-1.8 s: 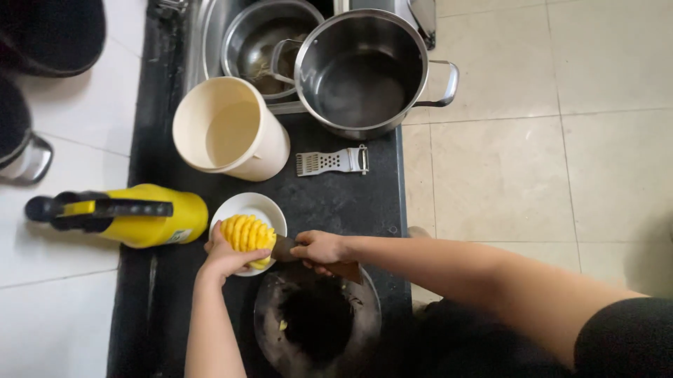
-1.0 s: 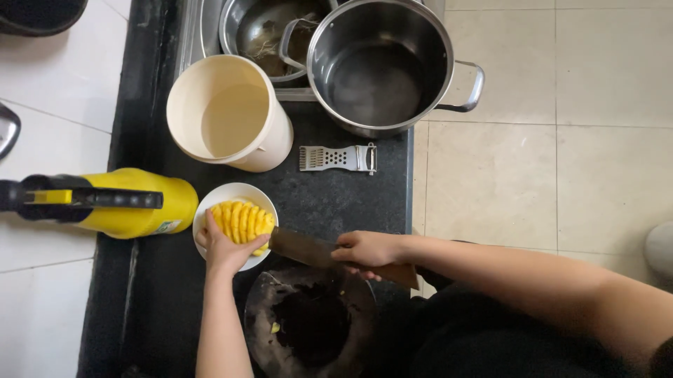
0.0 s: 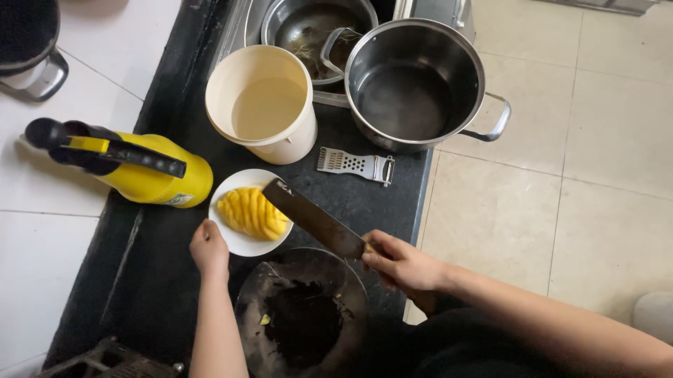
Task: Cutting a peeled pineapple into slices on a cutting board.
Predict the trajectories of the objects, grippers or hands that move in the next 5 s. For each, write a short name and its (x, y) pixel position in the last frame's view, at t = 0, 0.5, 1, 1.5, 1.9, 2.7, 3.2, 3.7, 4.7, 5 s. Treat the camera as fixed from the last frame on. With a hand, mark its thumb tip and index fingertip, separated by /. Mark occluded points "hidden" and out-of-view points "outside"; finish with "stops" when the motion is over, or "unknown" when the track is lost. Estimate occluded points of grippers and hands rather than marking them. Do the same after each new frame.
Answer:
large kitchen knife: (339, 237) (355, 217) (354, 226) (364, 226) (367, 244) outside outside outside outside outside
bunch of pineapple slices: (252, 213) (268, 206) (264, 207) (264, 207) (269, 220) stops
left hand: (213, 221)/(210, 219) (294, 202)/(265, 186) (295, 204)/(264, 182) (288, 206)/(268, 187) (273, 243)/(238, 227) outside outside outside outside outside
right hand: (367, 254)/(358, 251) (380, 235)/(377, 228) (384, 243)/(379, 237) (394, 248)/(388, 241) (398, 265)/(387, 259) outside/(358, 370) outside outside outside outside

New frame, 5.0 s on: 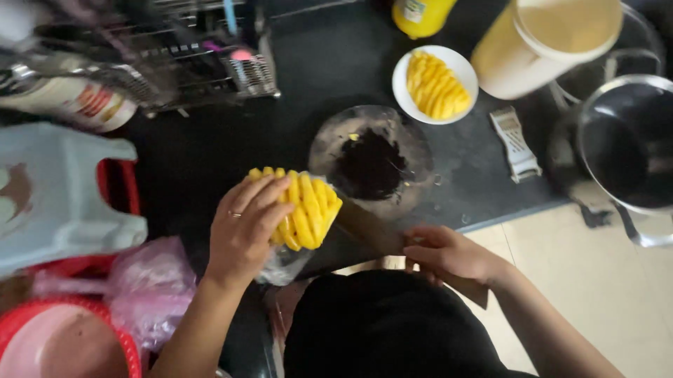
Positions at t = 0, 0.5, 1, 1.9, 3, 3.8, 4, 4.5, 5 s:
large kitchen knife: (384, 240) (418, 248) (358, 242) (452, 220) (395, 193) (379, 191) (378, 187) (374, 182) (429, 195)
peeled grooved pineapple piece: (296, 208) (391, 178) (375, 161) (379, 158) (374, 156) (375, 151) (374, 152) (388, 150) (395, 151)
peeled grooved pineapple wedge: hidden hidden hidden hidden hidden hidden hidden (360, 166) (343, 154)
clear plastic bag: (282, 257) (318, 232) (278, 251) (265, 228) stops
left hand: (291, 208)/(295, 201) (384, 185)/(384, 188) (370, 174)/(370, 174) (361, 161)/(373, 158) (373, 196)/(351, 136) (372, 192)/(350, 135) (368, 194)/(346, 137) (372, 197)/(349, 131) (361, 193)/(331, 130)
right hand: (407, 251)/(396, 250) (428, 258)/(420, 254) (379, 255)/(375, 251) (457, 265)/(465, 241) (415, 239)/(418, 224) (391, 229)/(397, 221) (389, 230)/(397, 219) (383, 226)/(398, 212) (429, 239)/(436, 226)

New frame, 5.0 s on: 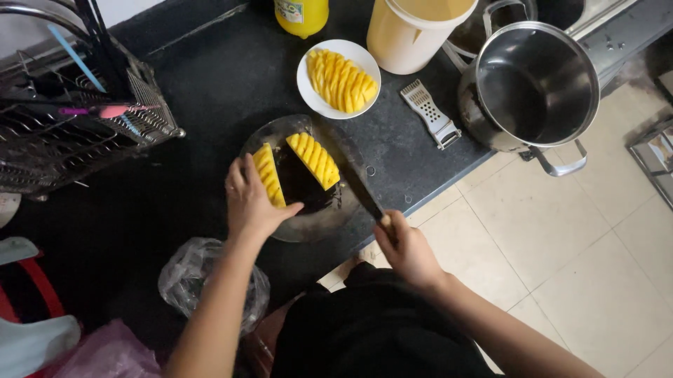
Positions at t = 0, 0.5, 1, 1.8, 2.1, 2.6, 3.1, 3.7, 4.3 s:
large kitchen knife: (362, 191) (368, 195) (363, 189) (334, 184) (377, 165) (379, 177) (371, 173) (346, 181) (346, 191)
peeled grooved pineapple piece: (313, 160) (313, 160) (313, 160) (313, 160) (313, 160) (304, 151) (301, 146) (294, 175) (301, 169)
peeled grooved pineapple wedge: (268, 176) (264, 172) (254, 188) (206, 275) (214, 268) stops
left hand: (299, 209)/(247, 156) (274, 195)/(243, 174) (256, 194)/(257, 192) (234, 283)/(196, 285) (317, 189)/(287, 179) (317, 175)/(282, 152) (318, 156)/(284, 142) (302, 188)/(302, 174) (305, 180)/(298, 170)
right hand: (374, 234)/(378, 219) (380, 237)/(388, 230) (380, 234)/(384, 224) (359, 227)/(366, 218) (386, 209)/(390, 211) (390, 221)/(395, 221) (386, 217)/(388, 210) (375, 219)/(368, 198) (386, 232)/(377, 212)

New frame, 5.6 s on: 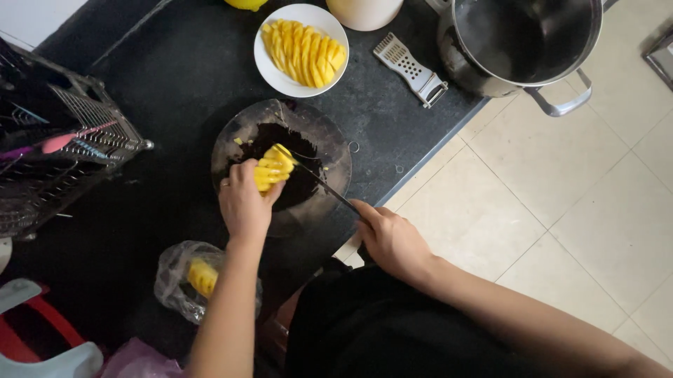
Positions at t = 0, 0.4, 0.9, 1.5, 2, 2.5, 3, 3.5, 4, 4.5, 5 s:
large kitchen knife: (328, 188) (313, 177) (303, 171) (305, 173) (306, 180) (297, 175) (293, 182) (290, 183) (286, 195) (278, 205) (275, 205)
peeled grooved pineapple piece: (267, 172) (267, 163) (268, 160) (267, 166) (266, 168) (264, 170) (264, 171) (260, 173) (262, 174) (256, 178) (248, 181)
left hand: (282, 185)/(256, 166) (278, 174)/(263, 156) (276, 175)/(262, 152) (276, 185)/(246, 159) (271, 183)/(255, 160) (273, 187)/(249, 163) (270, 190)/(253, 171) (267, 196)/(246, 177) (266, 197)/(250, 180) (258, 205)/(241, 188) (253, 207)/(228, 184)
right hand: (358, 227)/(352, 204) (353, 214)/(345, 194) (328, 199)/(322, 183) (337, 212)/(330, 192) (342, 219)/(333, 198) (330, 211)/(321, 192) (330, 216)/(322, 201) (325, 219)/(314, 197) (315, 226)/(309, 209) (310, 240)/(302, 217) (299, 236)/(296, 219)

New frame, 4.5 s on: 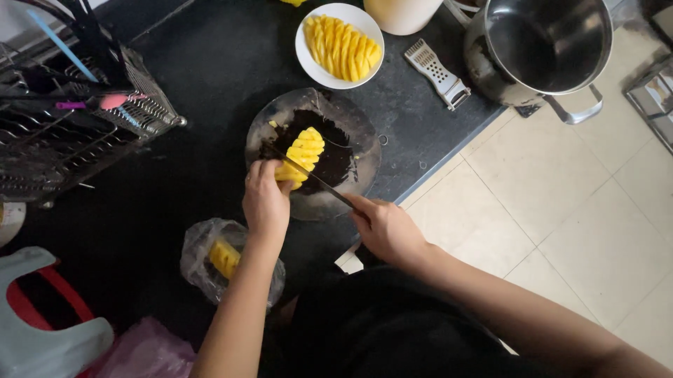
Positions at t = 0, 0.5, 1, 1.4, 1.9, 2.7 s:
large kitchen knife: (322, 184) (314, 186) (310, 194) (306, 193) (298, 198) (370, 175)
left hand: (294, 187)/(280, 169) (291, 187)/(269, 163) (284, 190)/(270, 176) (282, 192)/(265, 176) (277, 191)/(266, 180) (278, 195)/(283, 132)
right hand: (352, 219)/(344, 198) (336, 218)/(332, 202) (336, 229)/(328, 211) (328, 229)/(322, 206) (322, 231)/(316, 212) (382, 219)/(385, 197)

